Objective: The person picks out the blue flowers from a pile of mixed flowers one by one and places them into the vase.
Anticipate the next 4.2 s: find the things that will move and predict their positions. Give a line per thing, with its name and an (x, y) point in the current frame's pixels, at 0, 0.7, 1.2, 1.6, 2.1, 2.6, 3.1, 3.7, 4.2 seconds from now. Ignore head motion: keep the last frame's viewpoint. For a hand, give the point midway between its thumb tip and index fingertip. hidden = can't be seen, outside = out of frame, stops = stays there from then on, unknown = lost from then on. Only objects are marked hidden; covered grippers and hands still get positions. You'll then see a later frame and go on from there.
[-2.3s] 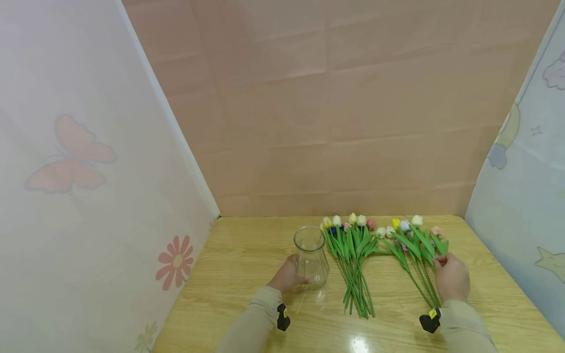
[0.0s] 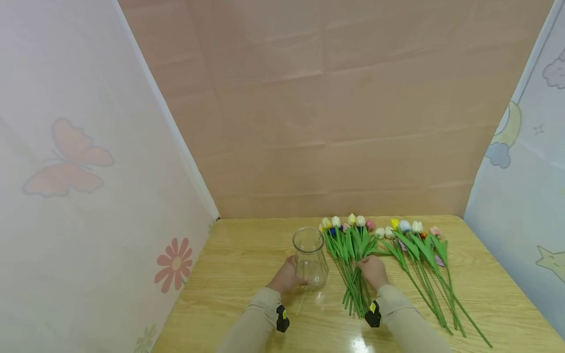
white tulip: (358, 250) (377, 234) (419, 229) (440, 248) (437, 255) stops
right hand: (366, 269) (387, 247) (435, 244) (454, 261) (453, 272) (442, 261) (366, 263) (353, 278) (354, 275)

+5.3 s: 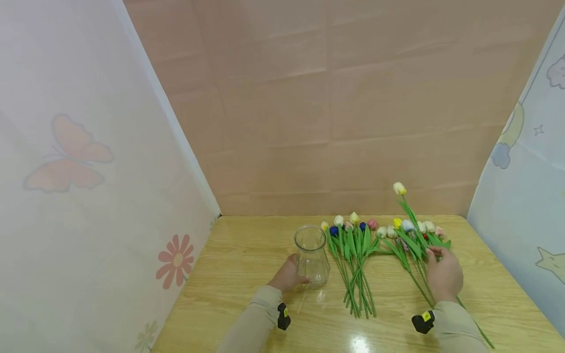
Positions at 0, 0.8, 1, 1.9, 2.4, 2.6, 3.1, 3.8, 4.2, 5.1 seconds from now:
cream and yellow tulip: (418, 228) (432, 253) stops
white tulip: (348, 251) (348, 251) (348, 251) (348, 251) (348, 251) (348, 252) (350, 251) (400, 226) (405, 244) (402, 253)
right hand: (438, 252) (446, 274) (446, 274) (393, 256) (353, 276) (352, 277) (357, 270) (410, 252) (418, 265) (412, 268)

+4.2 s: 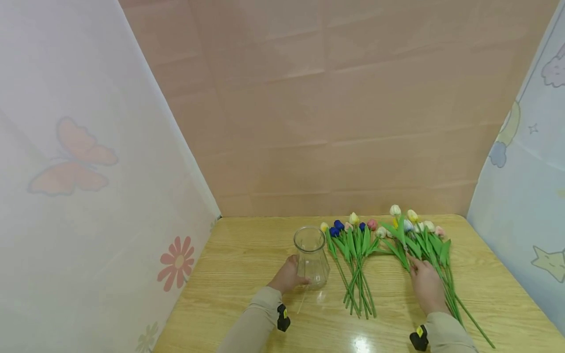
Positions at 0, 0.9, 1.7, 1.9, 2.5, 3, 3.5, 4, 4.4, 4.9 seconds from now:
cream and yellow tulip: (336, 259) (336, 259) (336, 259) (336, 259) (336, 260) (351, 246) (404, 224) (412, 243) (411, 249) (410, 247)
right hand: (417, 265) (412, 268) (355, 267) (344, 277) (346, 275) (364, 262) (416, 246) (426, 262) stops

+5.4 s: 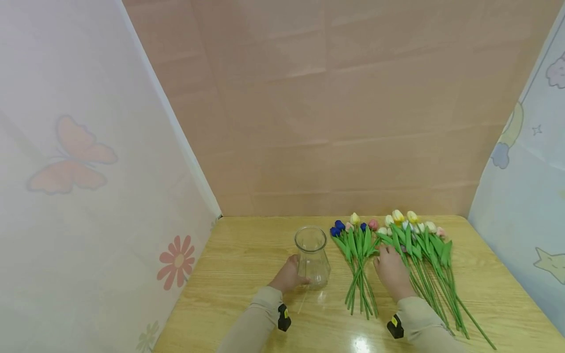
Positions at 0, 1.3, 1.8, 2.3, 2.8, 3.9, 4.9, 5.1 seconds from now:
pale pink tulip: (357, 255) (356, 255) (358, 243) (388, 230) (421, 243) (419, 247) stops
right hand: (383, 257) (364, 265) (367, 256) (398, 244) (434, 257) (418, 249) (368, 268) (370, 267)

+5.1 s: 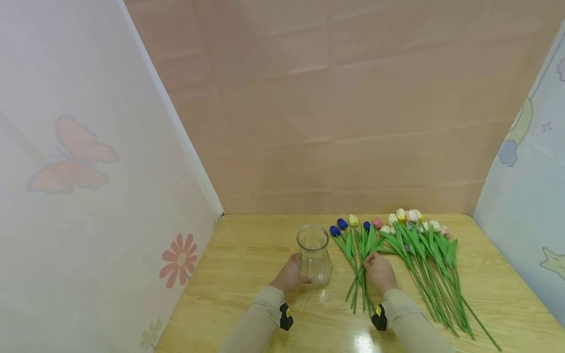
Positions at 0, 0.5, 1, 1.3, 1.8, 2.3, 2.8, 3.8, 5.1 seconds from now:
white tulip: (372, 252) (372, 253) (373, 238) (389, 220) (420, 223) (435, 243) (436, 249) stops
right hand: (373, 266) (373, 266) (375, 250) (396, 236) (432, 242) (448, 258) (445, 265) unknown

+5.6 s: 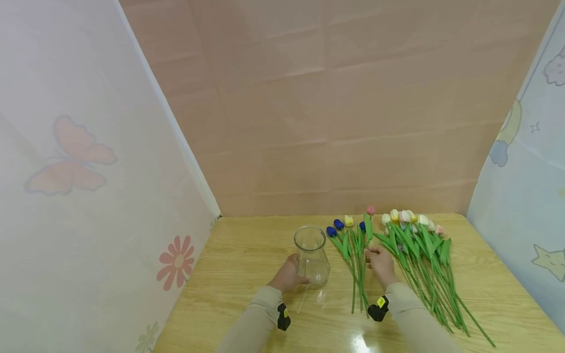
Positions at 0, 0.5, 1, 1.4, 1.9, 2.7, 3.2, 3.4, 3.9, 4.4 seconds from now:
deep pink tulip: (368, 242) (398, 207) (431, 227) (426, 245) stops
right hand: (374, 251) (406, 229) (439, 250) (438, 264) (435, 271) (418, 256) (373, 267) (370, 270) stops

